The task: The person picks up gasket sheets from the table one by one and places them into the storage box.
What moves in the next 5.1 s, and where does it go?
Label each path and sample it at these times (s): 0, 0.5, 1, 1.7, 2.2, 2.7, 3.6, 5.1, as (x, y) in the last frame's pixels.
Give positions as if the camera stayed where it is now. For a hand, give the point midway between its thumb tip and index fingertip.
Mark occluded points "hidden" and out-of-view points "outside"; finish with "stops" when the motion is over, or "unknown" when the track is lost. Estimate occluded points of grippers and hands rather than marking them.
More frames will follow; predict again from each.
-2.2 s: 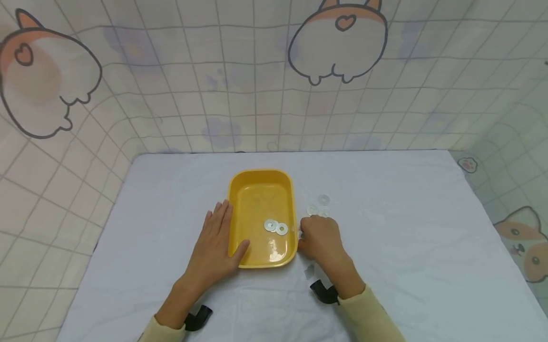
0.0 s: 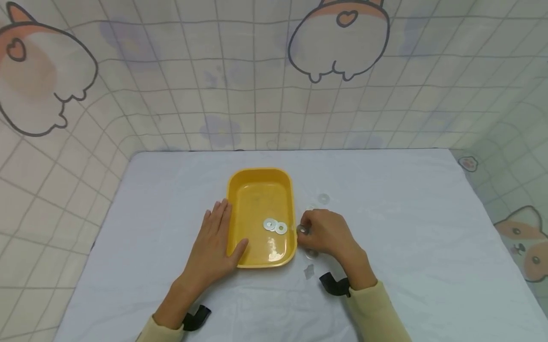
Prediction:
silver metal ring gasket: (302, 229) (301, 230) (301, 230) (302, 227) (301, 223) (301, 216) (287, 211) (277, 214)
right hand: (299, 230) (295, 230) (296, 230) (299, 227) (297, 222) (298, 215) (285, 214) (316, 203)

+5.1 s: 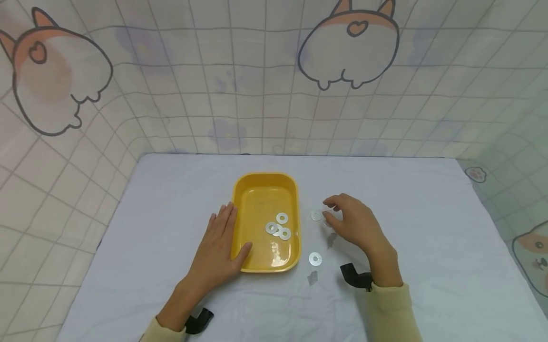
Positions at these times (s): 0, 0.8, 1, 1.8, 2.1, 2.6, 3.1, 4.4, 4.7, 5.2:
silver metal ring gasket: hidden (332, 218) (330, 220) (325, 221) (325, 222) (325, 222) (325, 221) (314, 213) (310, 213) (303, 217)
right hand: (322, 208) (324, 216) (323, 219) (325, 220) (326, 221) (326, 227) (326, 227) (312, 214) (308, 214) (300, 217)

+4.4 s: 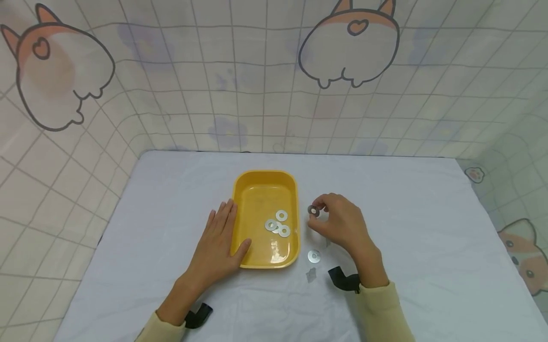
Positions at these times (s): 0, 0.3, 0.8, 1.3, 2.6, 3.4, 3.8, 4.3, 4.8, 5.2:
silver metal ring gasket: (313, 211) (310, 211) (302, 215) (300, 217) (290, 220) (284, 231) stops
right hand: (311, 212) (308, 212) (300, 215) (298, 217) (289, 220) (298, 215) (307, 232) (310, 248) (313, 254) (316, 256)

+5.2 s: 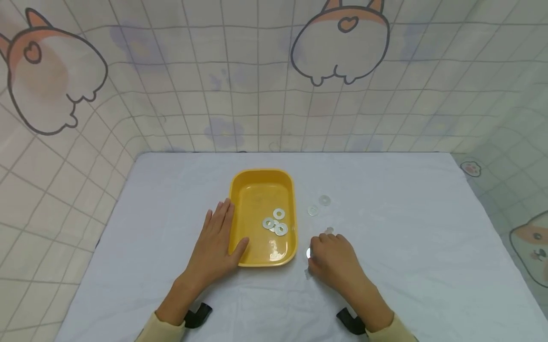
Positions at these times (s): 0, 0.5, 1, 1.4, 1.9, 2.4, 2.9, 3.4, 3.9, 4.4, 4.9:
silver metal ring gasket: (310, 253) (309, 253) (311, 245) (312, 218) (302, 211) (290, 206) (286, 207) (278, 213) (267, 220) (261, 240) (261, 240)
right hand: (313, 253) (311, 255) (311, 243) (310, 221) (300, 212) (289, 210) (286, 211) (278, 215) (269, 221) (264, 219) (298, 199)

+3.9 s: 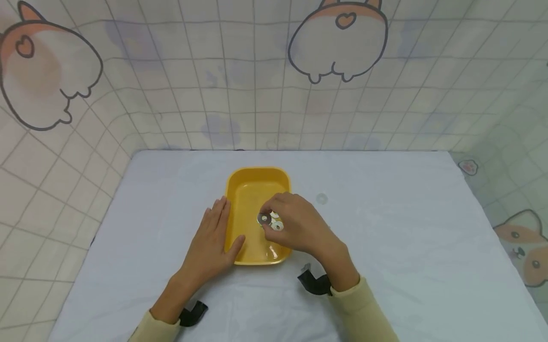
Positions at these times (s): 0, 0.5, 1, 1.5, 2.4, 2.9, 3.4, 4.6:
silver metal ring gasket: (264, 219) (258, 239) stops
right hand: (265, 220) (261, 217) (295, 197) (300, 197) (308, 205) (307, 207) (308, 208) (308, 214)

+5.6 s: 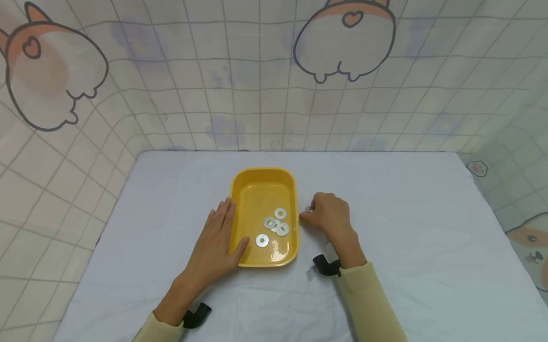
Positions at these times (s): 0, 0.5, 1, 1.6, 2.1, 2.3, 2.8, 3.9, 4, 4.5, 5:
silver metal ring gasket: (308, 209) (304, 206) (303, 200) (293, 205) (286, 207) (286, 209) (284, 210) (274, 224) stops
right hand: (309, 215) (301, 206) (302, 201) (291, 207) (286, 209) (284, 210) (284, 211) (297, 196) stops

